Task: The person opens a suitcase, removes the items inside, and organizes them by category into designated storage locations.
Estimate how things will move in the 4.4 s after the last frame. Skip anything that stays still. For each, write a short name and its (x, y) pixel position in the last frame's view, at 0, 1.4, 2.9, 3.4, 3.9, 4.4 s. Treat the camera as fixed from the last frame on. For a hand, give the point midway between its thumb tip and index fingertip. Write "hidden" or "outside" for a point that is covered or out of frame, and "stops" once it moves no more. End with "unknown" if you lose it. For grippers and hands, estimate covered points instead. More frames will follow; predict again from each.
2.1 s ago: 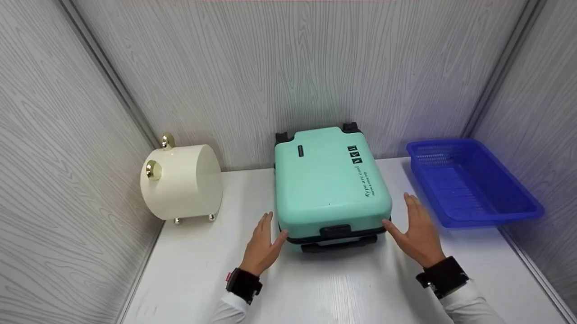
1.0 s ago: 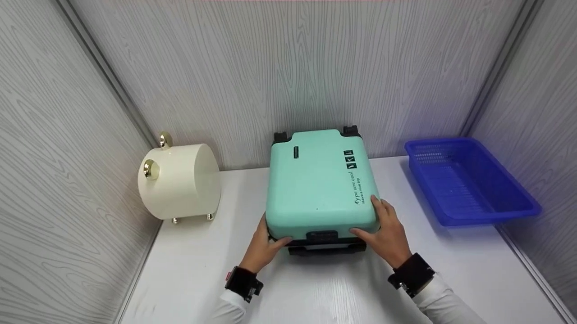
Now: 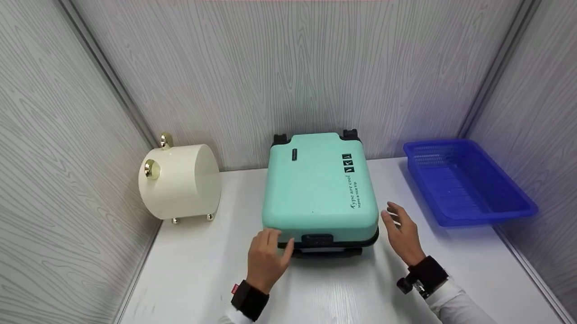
left hand: (285, 233) (318, 252) stops
right hand: (381, 203) (373, 218) (373, 216) (376, 219) (379, 233) (364, 245)

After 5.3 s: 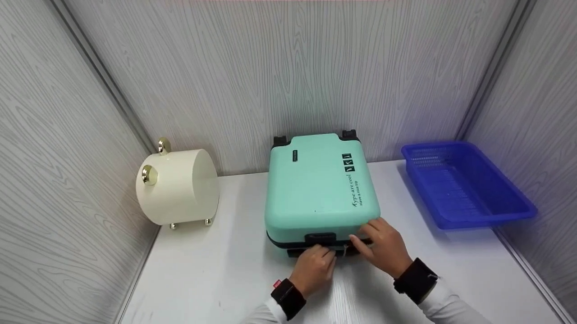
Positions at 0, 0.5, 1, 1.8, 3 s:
left hand: (331, 253) (343, 255) (337, 253) (305, 254) (258, 238)
right hand: (351, 233) (335, 209) stops

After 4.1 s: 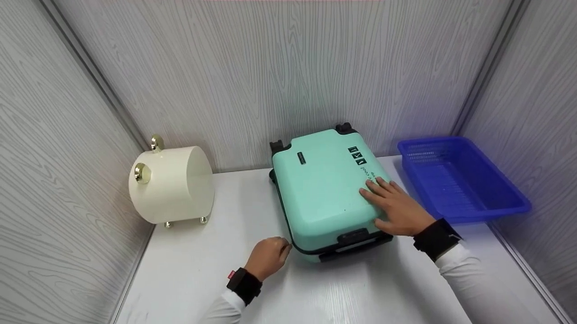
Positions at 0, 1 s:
right hand: (362, 200) (290, 212)

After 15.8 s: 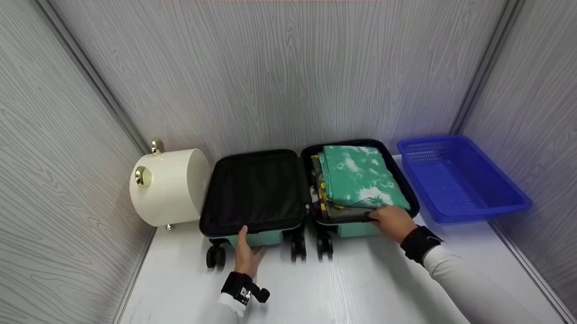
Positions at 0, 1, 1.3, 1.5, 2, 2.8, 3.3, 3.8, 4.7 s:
blue plastic basket: (458, 178) (458, 178) (458, 178) (458, 178) (458, 179) (466, 191) (473, 201) (475, 200) (471, 186)
left hand: (240, 223) (274, 207) (280, 206) (282, 208) (282, 212) unknown
right hand: (366, 217) (396, 181) (418, 176) (421, 183) (426, 197) (427, 201) (430, 203) (430, 206) (431, 191)

